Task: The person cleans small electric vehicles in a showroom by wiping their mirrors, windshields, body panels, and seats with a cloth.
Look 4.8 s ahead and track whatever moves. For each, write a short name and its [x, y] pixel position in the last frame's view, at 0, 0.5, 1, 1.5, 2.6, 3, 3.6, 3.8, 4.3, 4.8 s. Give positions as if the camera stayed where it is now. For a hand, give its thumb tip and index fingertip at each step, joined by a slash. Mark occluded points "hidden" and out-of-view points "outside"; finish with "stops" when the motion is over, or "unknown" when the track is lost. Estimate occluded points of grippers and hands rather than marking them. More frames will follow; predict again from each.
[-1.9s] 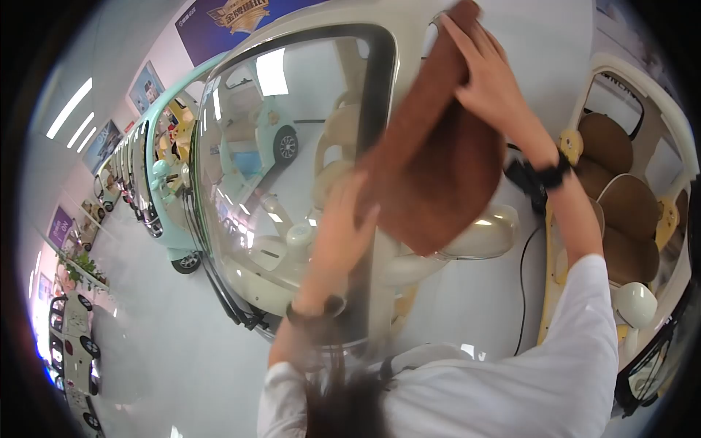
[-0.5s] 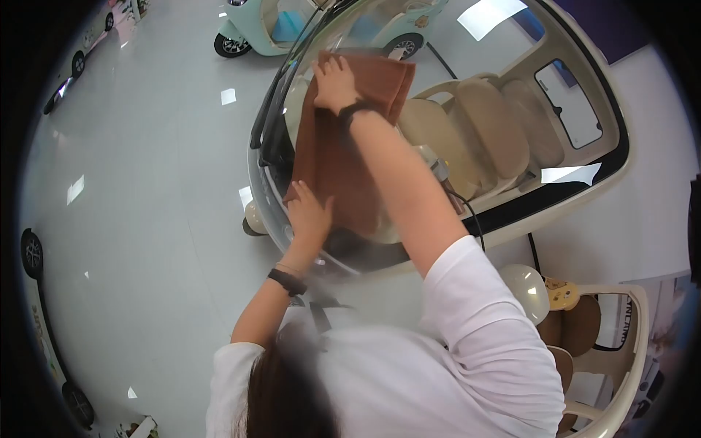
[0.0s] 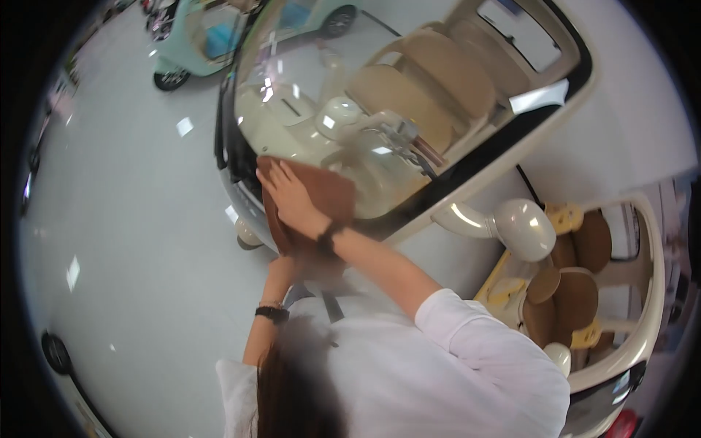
brown cleaning cloth: [310, 208] [424, 201] [407, 192] [370, 224] [246, 250] [200, 198] [194, 164] [178, 138] [173, 58] outside
left hand: [303, 264]/[291, 262] [369, 243]/[376, 235] [360, 234]/[356, 229] [335, 285]/[331, 282] [191, 290]/[192, 285] [144, 229]/[147, 223] [148, 156]/[151, 157] [142, 127]/[145, 128] [145, 64]/[150, 63] [185, 16]/[189, 15]
right hand: [278, 199]/[262, 170] [440, 192]/[471, 156] [414, 166]/[429, 128] [371, 207]/[366, 172] [283, 214]/[278, 183] [242, 172]/[240, 148] [236, 170]/[241, 142] [217, 145]/[233, 130] [222, 46]/[225, 25] outside

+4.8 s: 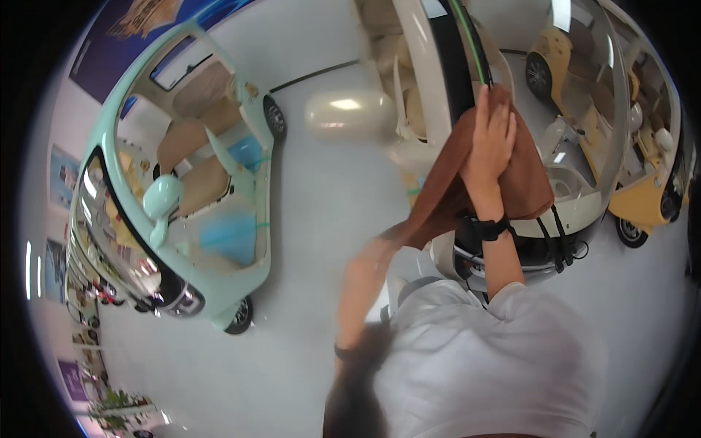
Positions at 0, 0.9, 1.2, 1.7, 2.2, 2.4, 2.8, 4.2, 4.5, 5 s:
brown cleaning cloth: [466, 175] [375, 115] [370, 126] [373, 157] [469, 190] [519, 190] [548, 233] [427, 245] [367, 224] [301, 274]
left hand: [391, 252]/[393, 244] [345, 76]/[348, 78] [339, 82]/[342, 79] [363, 136]/[359, 120] [462, 139]/[455, 107] [536, 159]/[545, 139] [565, 235]/[576, 220] [400, 239]/[405, 230] [327, 245]/[327, 240] [273, 285]/[261, 274]
right hand: [481, 123]/[485, 86] [369, 109]/[378, 72] [337, 120]/[354, 92] [375, 175]/[383, 148] [486, 214]/[523, 197] [520, 185]/[559, 168] [550, 240]/[578, 232] [449, 262]/[439, 258] [406, 230]/[396, 234] [326, 238]/[326, 235]

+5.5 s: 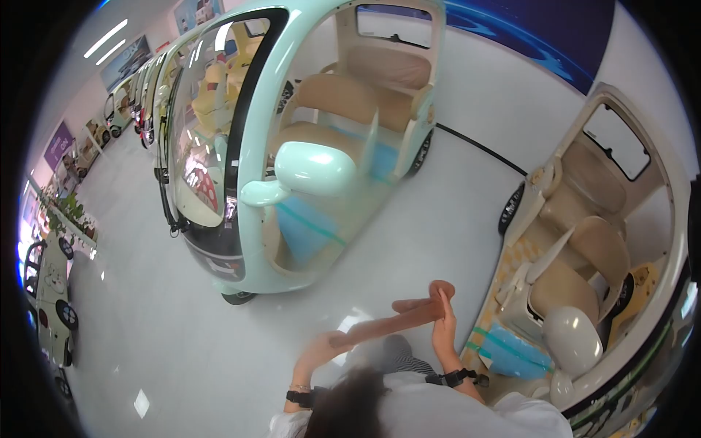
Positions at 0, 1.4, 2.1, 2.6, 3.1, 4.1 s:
brown cleaning cloth: [396, 320] [256, 207] [218, 190] [226, 190] [186, 141] [190, 95]
left hand: [349, 345]/[346, 339] [216, 269]/[220, 257] [181, 237]/[185, 234] [195, 219]/[198, 220] [169, 159]/[172, 155] [169, 131]/[166, 126]
right hand: [439, 306]/[442, 286] [289, 169]/[278, 147] [233, 160]/[223, 136] [236, 166]/[234, 147] [218, 86]/[221, 72] [178, 88]/[177, 65]

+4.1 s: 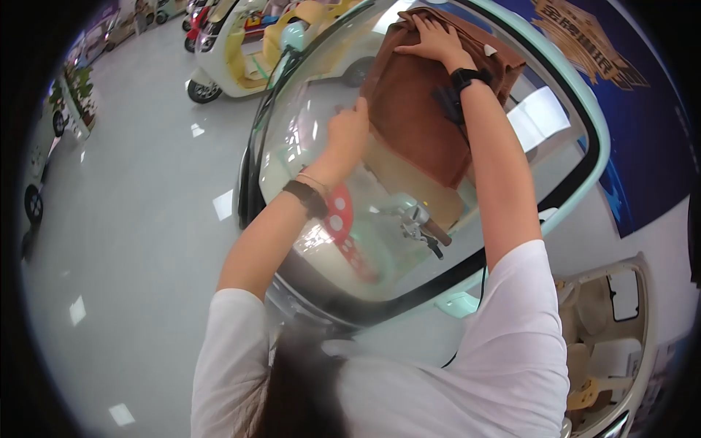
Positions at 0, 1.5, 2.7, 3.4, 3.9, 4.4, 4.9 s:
brown cleaning cloth: [433, 99] [275, 280] [338, 326] [232, 312] [197, 241] [209, 154] [187, 77]
left hand: [358, 120]/[357, 109] [263, 323]/[261, 325] [296, 349]/[286, 348] [197, 340]/[197, 330] [148, 236]/[153, 236] [167, 138]/[173, 131] [171, 58]/[174, 57]
right hand: [397, 52]/[413, 14] [252, 271]/[243, 258] [351, 313]/[358, 299] [271, 304]/[284, 297] [221, 237]/[223, 237] [239, 176]/[242, 178] [214, 86]/[231, 80]

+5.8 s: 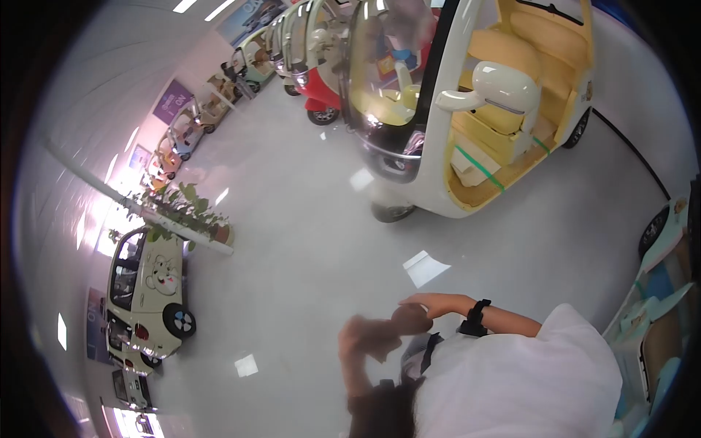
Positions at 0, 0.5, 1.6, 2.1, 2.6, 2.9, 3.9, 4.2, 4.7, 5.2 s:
brown cleaning cloth: [389, 328] [383, 216] outside outside outside [364, 11] [348, 58] [347, 56] [326, 67] [339, 97]
left hand: [358, 333]/[364, 331] [340, 193]/[340, 197] outside outside outside [352, 16]/[341, 7] [341, 64]/[336, 68] [340, 68]/[333, 71] [297, 61]/[294, 62] [330, 101]/[336, 107]
right hand: [426, 316]/[400, 305] [427, 227]/[428, 223] outside outside outside [375, 2]/outside [348, 60]/[343, 50] [348, 59]/[344, 48] [344, 53]/[345, 52] [343, 93]/[340, 89]

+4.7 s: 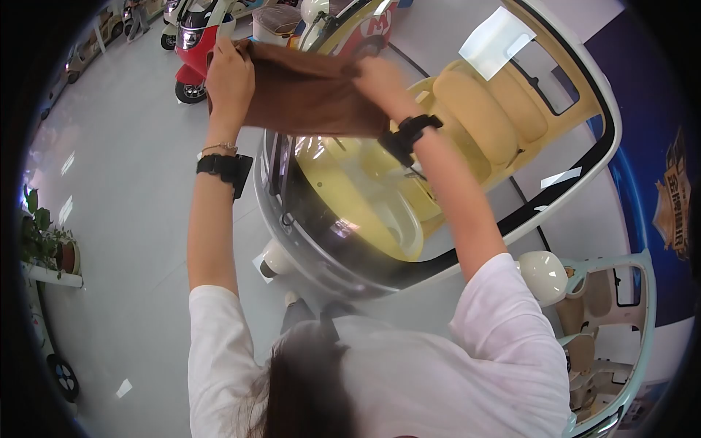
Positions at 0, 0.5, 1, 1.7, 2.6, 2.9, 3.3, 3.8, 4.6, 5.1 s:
brown cleaning cloth: [307, 93] [294, 161] [305, 227] [507, 285] [471, 276] [442, 279] [375, 271] [304, 253] [238, 159] [253, 73]
left hand: [243, 46]/[232, 45] [267, 156]/[270, 165] [293, 235]/[292, 227] [465, 285]/[457, 268] [418, 299]/[415, 291] [391, 315]/[389, 311] [332, 285]/[326, 287] [266, 287]/[263, 265] [197, 167]/[207, 168] [214, 94]/[226, 97]
right hand: [359, 78]/[360, 73] [315, 164]/[310, 151] [340, 253]/[336, 241] [546, 304]/[551, 301] [489, 276]/[496, 262] [453, 278]/[460, 264] [401, 238]/[410, 218] [336, 228]/[333, 204] [263, 149]/[281, 130] [281, 60]/[294, 42]

